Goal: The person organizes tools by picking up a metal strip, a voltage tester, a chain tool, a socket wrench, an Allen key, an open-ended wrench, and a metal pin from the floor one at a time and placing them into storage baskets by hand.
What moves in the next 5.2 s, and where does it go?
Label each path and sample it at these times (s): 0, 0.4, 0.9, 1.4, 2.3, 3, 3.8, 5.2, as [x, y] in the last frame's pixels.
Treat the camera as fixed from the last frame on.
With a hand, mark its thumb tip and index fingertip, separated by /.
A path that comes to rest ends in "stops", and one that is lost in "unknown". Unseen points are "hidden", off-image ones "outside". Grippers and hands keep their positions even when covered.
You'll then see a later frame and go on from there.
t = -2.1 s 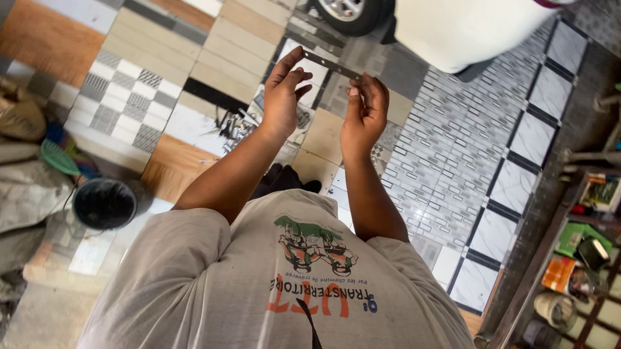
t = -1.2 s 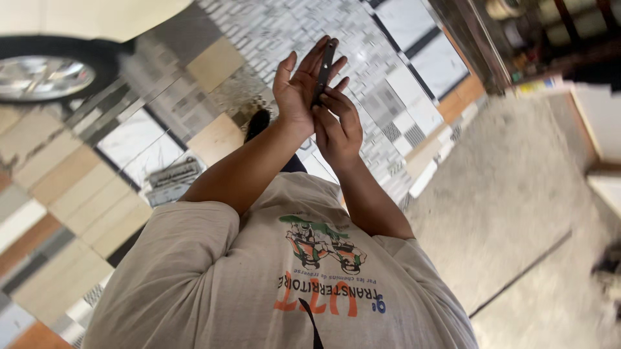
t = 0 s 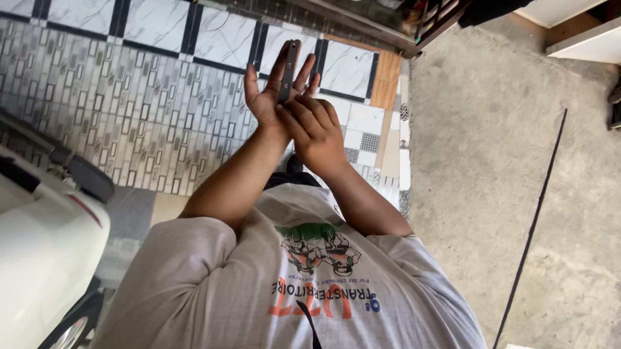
flat dark metal strip with holes: [288, 72] outside outside outside outside hidden hidden hidden
left hand: [248, 67]/[288, 46] outside outside outside outside outside outside [469, 108]/[477, 123]
right hand: [294, 123]/[281, 103] [340, 47]/[331, 18] outside outside outside outside outside [428, 128]/[436, 142]

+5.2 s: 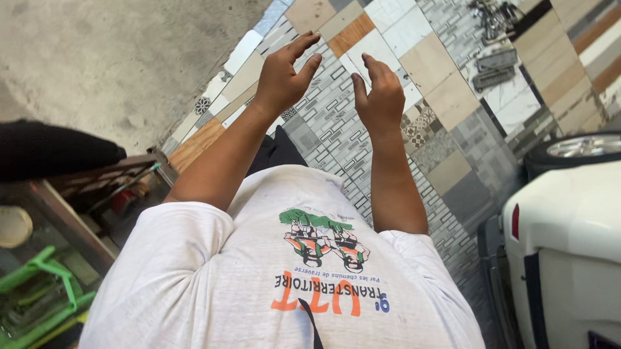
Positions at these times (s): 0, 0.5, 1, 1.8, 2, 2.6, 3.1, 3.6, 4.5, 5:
clear voltage tester screwdriver: hidden hidden hidden hidden hidden hidden hidden hidden [487, 11] outside
left hand: [319, 57]/[317, 34] outside outside outside outside outside outside outside unknown
right hand: [354, 74]/[365, 55] [427, 36]/[443, 24] [483, 22]/[507, 11] outside outside outside outside [522, 3]/[530, 7] [485, 14]/[491, 16] unknown

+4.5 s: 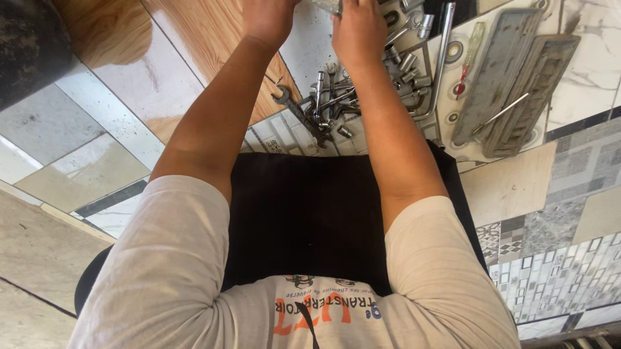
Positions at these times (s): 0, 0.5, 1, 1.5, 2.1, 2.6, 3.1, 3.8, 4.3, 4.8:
clear voltage tester screwdriver: [327, 5] [356, 26] [458, 101] hidden hidden hidden hidden outside outside outside

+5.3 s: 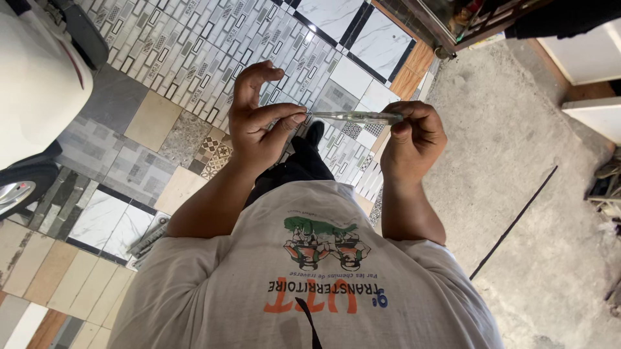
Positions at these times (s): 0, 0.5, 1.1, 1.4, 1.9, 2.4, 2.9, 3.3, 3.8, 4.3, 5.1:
clear voltage tester screwdriver: [355, 116] outside outside outside outside outside outside outside outside outside outside
left hand: [307, 119]/[302, 112] [381, 6]/outside outside outside outside outside outside outside outside outside outside
right hand: [401, 128]/[400, 111] outside outside outside outside outside outside outside outside outside outside

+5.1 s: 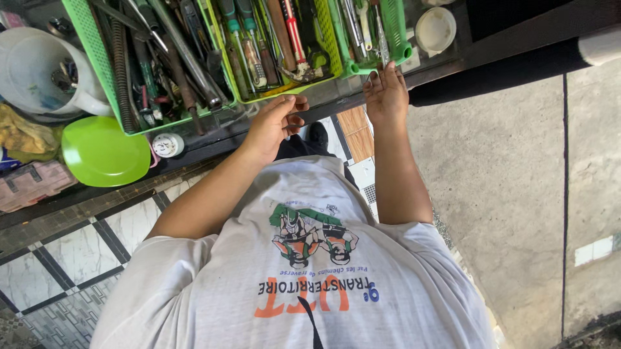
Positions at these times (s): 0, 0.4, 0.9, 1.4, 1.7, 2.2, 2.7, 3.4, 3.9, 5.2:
clear voltage tester screwdriver: [382, 41] [370, 3] [372, 2] [372, 2] hidden hidden hidden hidden hidden hidden
left hand: [291, 99]/[302, 102] [297, 77]/[309, 82] [293, 65]/[309, 71] [293, 66]/[314, 75] [285, 77]/[308, 88] [301, 141]/[302, 113] [342, 202]/[341, 169] [405, 245]/[405, 218] [451, 287]/[450, 270] outside
right hand: [394, 64]/[388, 63] [375, 27]/[373, 30] [386, 17]/[385, 16] [396, 41]/[400, 34] [406, 73]/[411, 64] [405, 186]/[413, 177] [423, 254]/[430, 243] [438, 298]/[443, 291] outside outside

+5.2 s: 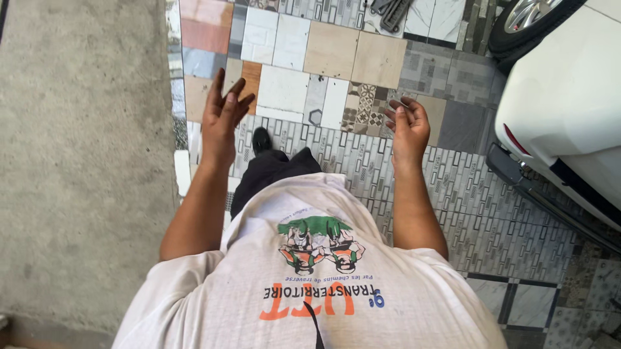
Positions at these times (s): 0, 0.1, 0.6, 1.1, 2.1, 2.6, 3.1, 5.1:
left hand: [232, 94]/[219, 69] [214, 74]/[207, 53] [162, 5]/[175, 2] outside outside outside outside outside
right hand: [400, 107]/[401, 97] [384, 88]/[386, 79] [343, 23]/[347, 14] outside outside outside outside outside

